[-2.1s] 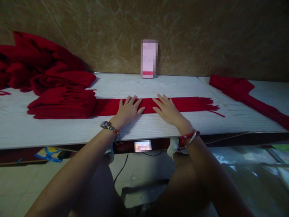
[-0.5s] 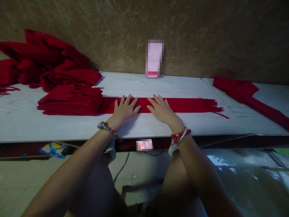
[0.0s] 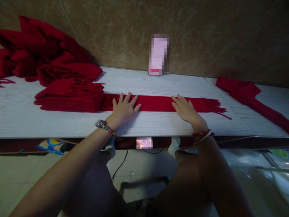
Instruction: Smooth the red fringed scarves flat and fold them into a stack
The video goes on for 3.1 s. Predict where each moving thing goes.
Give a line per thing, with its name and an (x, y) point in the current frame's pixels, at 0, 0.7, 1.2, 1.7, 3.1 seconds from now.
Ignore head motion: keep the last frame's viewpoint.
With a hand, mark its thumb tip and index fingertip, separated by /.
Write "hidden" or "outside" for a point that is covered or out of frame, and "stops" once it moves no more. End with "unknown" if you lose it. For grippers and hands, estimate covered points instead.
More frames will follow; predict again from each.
left hand: (139, 105)/(136, 96) (138, 104)/(137, 96) (138, 105)/(137, 96) (141, 104)/(139, 96) (26, 87)/(45, 88)
right hand: (172, 103)/(170, 97) (153, 106)/(151, 98) (197, 105)/(195, 100) (204, 101)/(205, 97) (91, 87)/(93, 80)

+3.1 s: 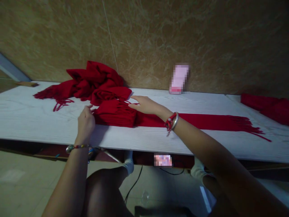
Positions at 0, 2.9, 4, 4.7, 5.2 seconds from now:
long red fringed scarf: (156, 120) (140, 120) stops
left hand: (87, 106)/(94, 105) (114, 105)/(108, 98) (160, 127)/(167, 124) (167, 125)/(168, 120) (162, 126)/(168, 123)
right hand: (129, 106)/(129, 100) (204, 119)/(202, 121) (195, 132)/(186, 124) (195, 129)/(184, 122) (199, 132)/(185, 127)

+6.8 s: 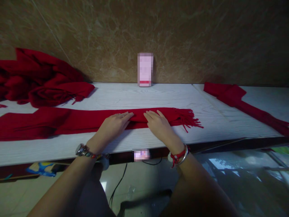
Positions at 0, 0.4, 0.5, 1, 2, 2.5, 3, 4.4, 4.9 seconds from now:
left hand: (129, 119)/(133, 114) (127, 123)/(133, 117) (127, 124)/(132, 116) (126, 121)/(132, 112) (124, 123)/(138, 120) (123, 124)/(137, 122) (136, 125)/(138, 122) (164, 127)/(167, 119) (163, 126)/(167, 118)
right hand: (149, 121)/(142, 114) (170, 120)/(157, 113) (176, 120)/(162, 112) (186, 114)/(173, 105) (185, 119)/(169, 112) (184, 118)/(169, 112) (197, 117)/(185, 109) (195, 116)/(185, 117) (192, 118)/(181, 116)

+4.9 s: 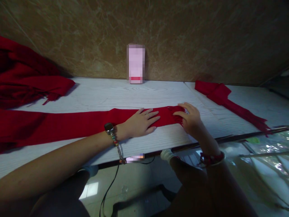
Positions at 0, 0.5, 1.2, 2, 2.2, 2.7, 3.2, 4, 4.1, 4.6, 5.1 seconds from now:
right hand: (185, 117)/(174, 115) (187, 117)/(176, 114) (188, 119)/(178, 116) (187, 120)/(175, 118) (189, 120)/(180, 119) (189, 120)/(179, 119) (189, 119)/(179, 117) (181, 114)/(170, 111) (179, 115)/(169, 112) (178, 117)/(167, 113) (174, 113)/(168, 106)

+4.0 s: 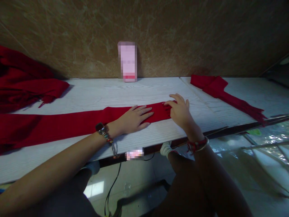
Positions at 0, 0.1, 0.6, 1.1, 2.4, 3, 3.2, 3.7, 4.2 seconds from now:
right hand: (175, 109)/(165, 106) (174, 110)/(164, 107) (173, 112)/(163, 109) (169, 108)/(163, 102) (174, 117)/(173, 101) (159, 110)/(156, 102) (156, 112)/(154, 105) (177, 109)/(173, 103) (167, 116)/(161, 116)

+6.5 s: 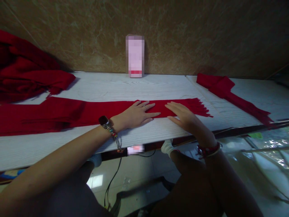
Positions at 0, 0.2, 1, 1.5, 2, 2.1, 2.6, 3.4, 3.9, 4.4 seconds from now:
long red fringed scarf: (93, 113) (93, 113) (96, 113) (131, 111) (134, 111) (137, 109) (138, 110) (142, 110) (141, 110) (144, 109)
left hand: (153, 119)/(159, 113) (154, 119)/(158, 110) (148, 117)/(148, 103) (129, 118)/(132, 105) (88, 122)/(82, 96) (89, 125)/(81, 95) (79, 124)/(76, 97) (38, 119)/(16, 104) (26, 110)/(7, 93) (8, 119)/outside
right hand: (169, 115)/(163, 108) (165, 115)/(157, 108) (157, 110)/(154, 102) (174, 109)/(169, 102) (145, 112)/(141, 102) (139, 115)/(135, 104) (141, 117)/(137, 107) (146, 115)/(143, 108) (157, 112)/(154, 108) (158, 112)/(154, 108)

